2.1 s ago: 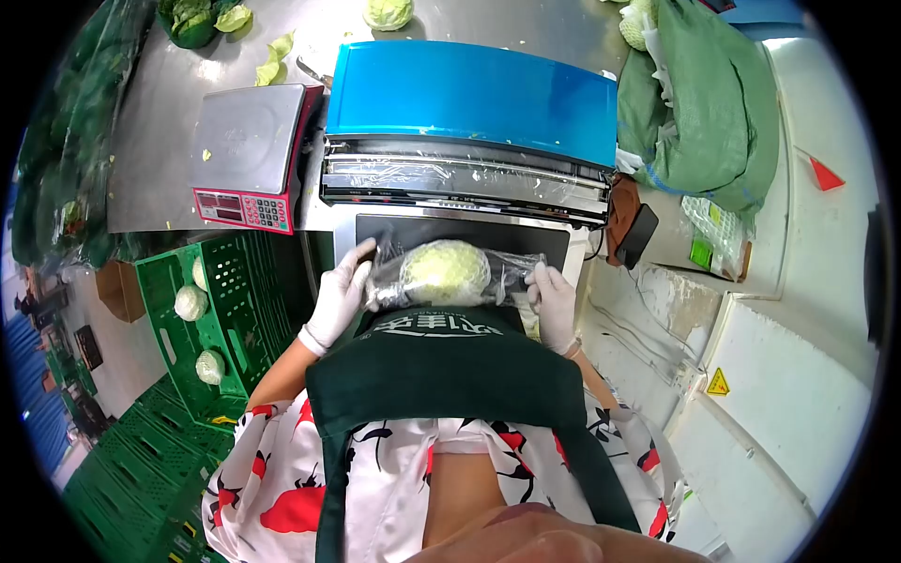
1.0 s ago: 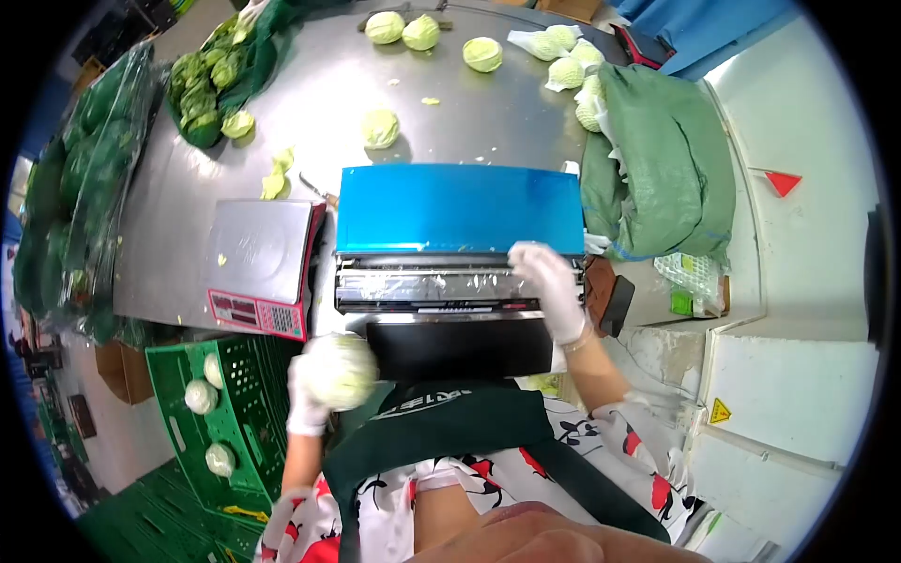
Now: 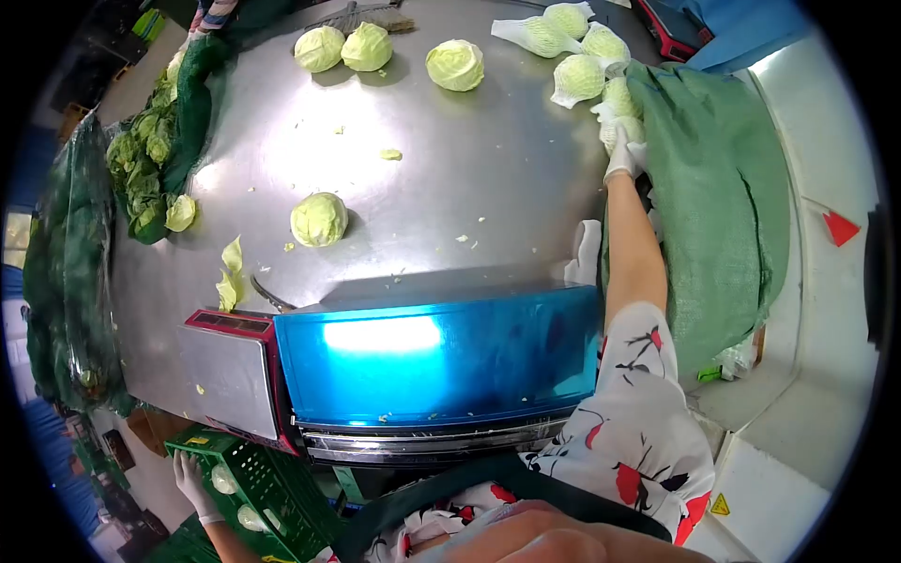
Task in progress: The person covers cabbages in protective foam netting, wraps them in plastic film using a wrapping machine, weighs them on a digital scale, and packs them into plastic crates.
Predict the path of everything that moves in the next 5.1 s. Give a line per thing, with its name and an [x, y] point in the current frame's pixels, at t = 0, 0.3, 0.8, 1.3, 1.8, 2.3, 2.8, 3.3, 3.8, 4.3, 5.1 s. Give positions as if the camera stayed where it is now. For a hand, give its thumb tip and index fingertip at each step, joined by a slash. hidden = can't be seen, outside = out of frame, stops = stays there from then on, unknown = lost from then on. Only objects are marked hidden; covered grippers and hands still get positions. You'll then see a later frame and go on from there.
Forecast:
small cabbage in foam net: [618, 132] [552, 152] [424, 251] [424, 251] [424, 251] [424, 251] [424, 251] [424, 251] [422, 251] [418, 251] [457, 403]
cabbage in foam net: [577, 77] [577, 77] [577, 77] [578, 71] [546, 71] [238, 321] [240, 362] [240, 362] [235, 376] [253, 372] [365, 427]
left hand: [181, 457]/[177, 447] [212, 388]/[206, 364] [357, 317]/[339, 270] [384, 288]/[375, 269] [378, 293]/[368, 267] [217, 363]/[192, 335] [200, 423]/[190, 414] [252, 468]/[238, 460] [233, 417]/[193, 419] [236, 424]/[217, 389] [320, 454]/[284, 426]
right hand: [617, 122]/[639, 137] [589, 141]/[550, 134] [447, 197]/[472, 178] [547, 67]/[600, 65] [576, 67]/[552, 61] [216, 359]/[219, 317] [212, 388]/[220, 356] [396, 212]/[423, 194] [384, 249]/[400, 242] [409, 228]/[398, 224] [528, 429]/[569, 382]

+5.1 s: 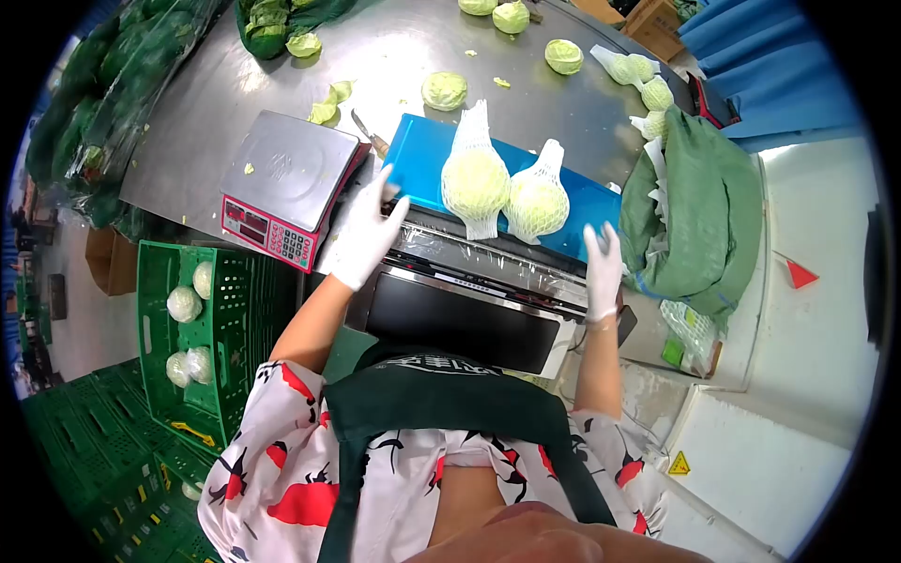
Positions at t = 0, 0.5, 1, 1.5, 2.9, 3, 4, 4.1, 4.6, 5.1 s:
small cabbage in foam net: [535, 204] [535, 204] [534, 198] [541, 233] [491, 363] [492, 359] [217, 318] [193, 321] [219, 322] [220, 314]
cabbage in foam net: [474, 182] [474, 182] [479, 176] [483, 203] [443, 352] [446, 346] [182, 306] [171, 312] [203, 316] [208, 310]
left hand: [409, 203]/[389, 168] [412, 256]/[425, 245] [457, 211]/[472, 138] [467, 205]/[474, 206] [417, 368]/[418, 365] [428, 365]/[430, 360] [166, 347]/[180, 299] [162, 340]/[173, 305] [203, 321]/[205, 322] [196, 352]/[196, 380]
right hand: [586, 229]/[606, 225] [578, 291]/[574, 284] [540, 232]/[554, 164] [567, 235]/[545, 228] [531, 365]/[526, 368] [532, 362]/[527, 364] [253, 331]/[253, 314] [247, 348]/[245, 327] [301, 288]/[301, 294] [290, 322]/[293, 318]

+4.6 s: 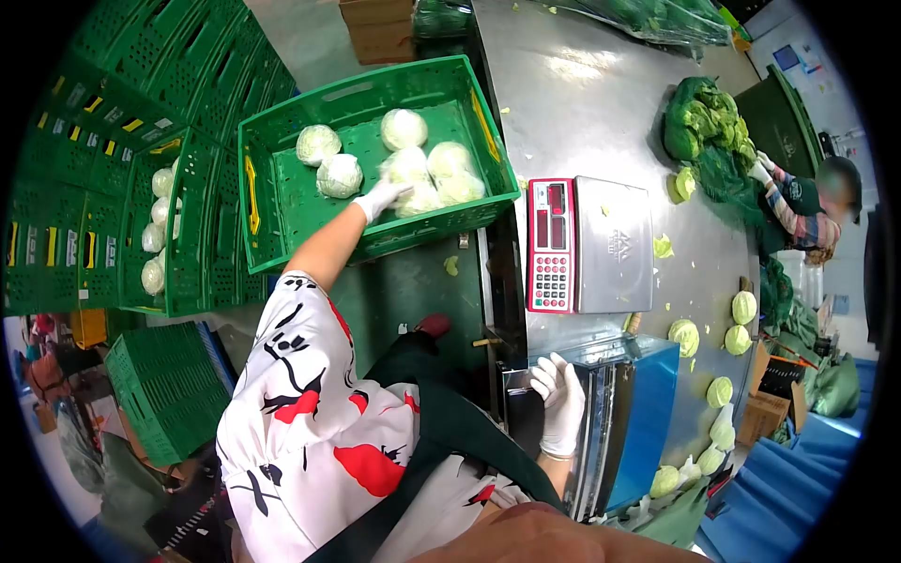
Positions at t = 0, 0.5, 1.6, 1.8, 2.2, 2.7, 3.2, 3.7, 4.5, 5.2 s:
film-wrapped cabbage: [338, 176] [344, 177] [629, 248] [630, 244] [625, 237] [460, 138] [421, 140] stops
large pale green cabbage: [664, 481] [664, 481] [664, 481] [664, 481] [664, 481] [664, 481] [664, 481] [662, 475] [683, 454] [654, 462]
left hand: [414, 181]/[402, 174] [353, 165]/[312, 170] [630, 282]/[652, 220] [635, 286]/[648, 216] [628, 280]/[635, 206] [490, 163]/[486, 131] [669, 390]/[690, 377] [679, 464]/[677, 451] [707, 447]/[698, 448] [659, 452]/[673, 444]
right hand: [572, 367]/[554, 356] [528, 359]/[521, 350] [538, 415]/[544, 404] [543, 422]/[548, 411] [542, 422]/[550, 412] [562, 443]/[565, 433] [674, 494]/[674, 489] [668, 486]/[666, 489] [665, 480]/[663, 478] [718, 528]/[719, 526]

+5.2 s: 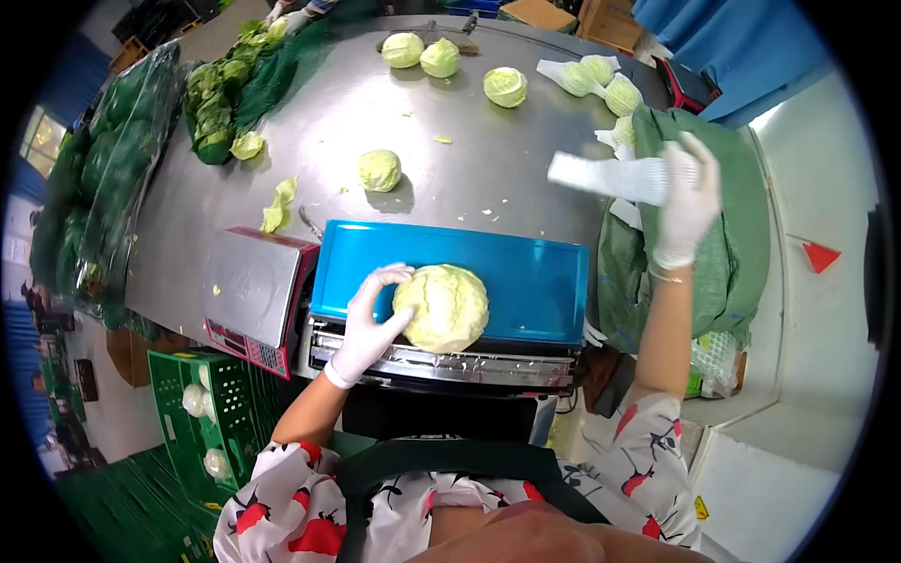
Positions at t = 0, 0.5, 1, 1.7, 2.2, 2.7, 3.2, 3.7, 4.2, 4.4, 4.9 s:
large pale green cabbage: [442, 307] [415, 334] [415, 334] [440, 290] [409, 312] [419, 316] [389, 338] [389, 338] [432, 274] [427, 290] [419, 452]
white foam net sleeve: [614, 176] [419, 560] outside [419, 305] [392, 329] [407, 333] [377, 356] [377, 356] [427, 277] [422, 293] [415, 454]
left hand: [409, 308]/[404, 280] [434, 392]/[458, 360] [391, 429]/[419, 426] [391, 249]/[401, 245] [392, 274]/[415, 263] [429, 300]/[415, 256] [327, 342]/[299, 313] [336, 416]/[344, 412] [414, 313]/[407, 227] [410, 325]/[414, 254] [400, 445]/[419, 430]
right hand: [677, 146]/[678, 138] [425, 344]/[423, 306] [444, 469]/[424, 456] [498, 256]/[491, 272] [505, 237]/[501, 227] [449, 284]/[467, 257] [523, 355]/[563, 347] [509, 448]/[505, 440] [452, 317]/[464, 225] [447, 322]/[457, 257] [452, 448]/[443, 432]

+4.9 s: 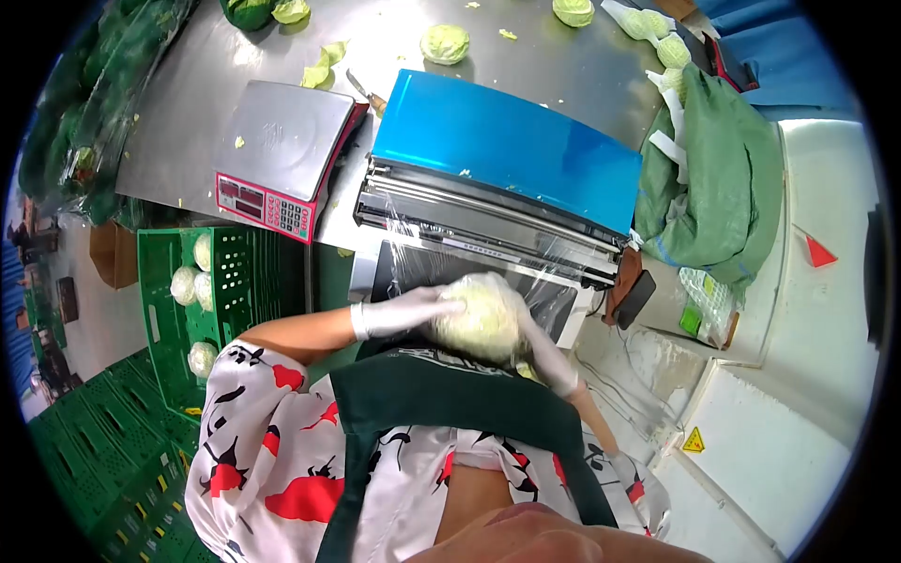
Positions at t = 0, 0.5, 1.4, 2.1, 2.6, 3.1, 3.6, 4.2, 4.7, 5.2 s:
large pale green cabbage: [477, 317] [465, 298] [453, 345] [192, 339] hidden hidden hidden hidden hidden [212, 338]
pale green cabbage: [573, 10] [573, 10] [573, 10] [573, 10] [573, 10] [568, 8] [544, 110] [532, 161] [553, 152] [540, 162]
white foam net sleeve: [477, 317] [465, 299] [441, 350] [193, 339] hidden hidden hidden hidden hidden hidden
white foam net sleeve: [667, 146] [667, 146] [667, 146] [667, 146] [667, 146] [667, 146] [667, 146] [665, 119] [633, 237] [499, 297]
left hand: [463, 305]/[471, 296] [405, 318]/[414, 292] [443, 278]/[448, 241] [160, 334]/[170, 326] [489, 126]/[502, 97] [478, 121]/[492, 100] [552, 143]/[529, 58] [539, 171]/[535, 116] [577, 150]/[572, 93] [507, 201]/[525, 206]
right hand: [520, 310]/[498, 300] [540, 333]/[535, 326] [439, 307]/[428, 290] [522, 196]/[509, 195] [583, 17]/[587, 35] outside/[581, 8] [561, 82]/[542, 90] [646, 124]/[647, 123] [624, 127]/[617, 119] [563, 257]/[536, 235]

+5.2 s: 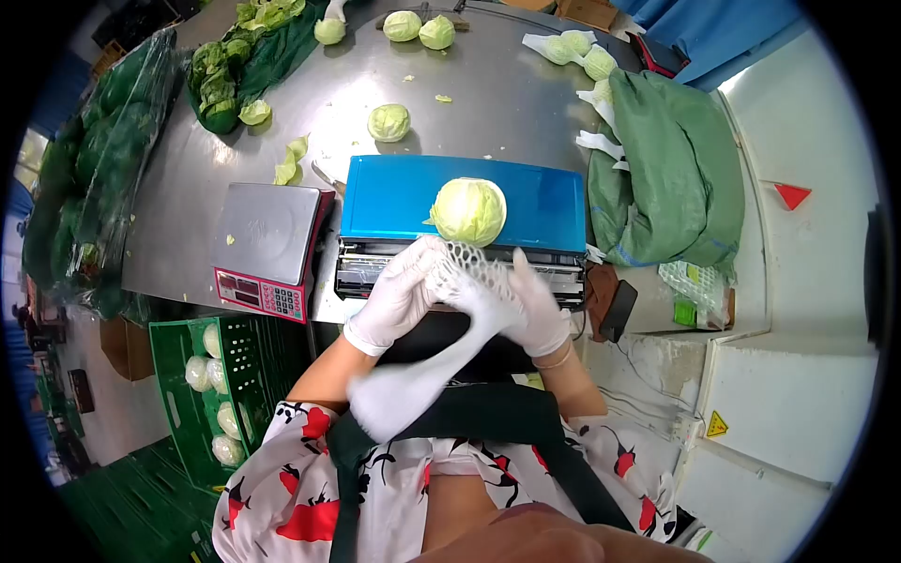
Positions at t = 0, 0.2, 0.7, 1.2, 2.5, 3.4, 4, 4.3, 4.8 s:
pale green cabbage: [469, 211] [469, 211] [469, 211] [460, 208] [484, 186] [472, 210] [491, 202] [487, 197] [506, 172]
white foam net sleeve: [448, 331] [477, 314] [470, 234] [458, 209] [463, 187] [494, 179] [478, 189] [473, 184] [501, 181]
left hand: [432, 251]/[449, 251] [448, 303]/[471, 304] [413, 214]/[419, 208] [426, 178]/[457, 177] [458, 162]/[471, 158] [429, 202]/[456, 183] [463, 192]/[468, 151] [465, 169]/[480, 137] [493, 184]/[476, 145]
right hand: [495, 285]/[472, 273] [537, 289]/[513, 285] [529, 197]/[525, 209] [504, 149]/[493, 176] [511, 189]/[512, 182] [529, 150]/[519, 154] [455, 233]/[451, 206] [465, 242]/[461, 201] [539, 167]/[510, 159]

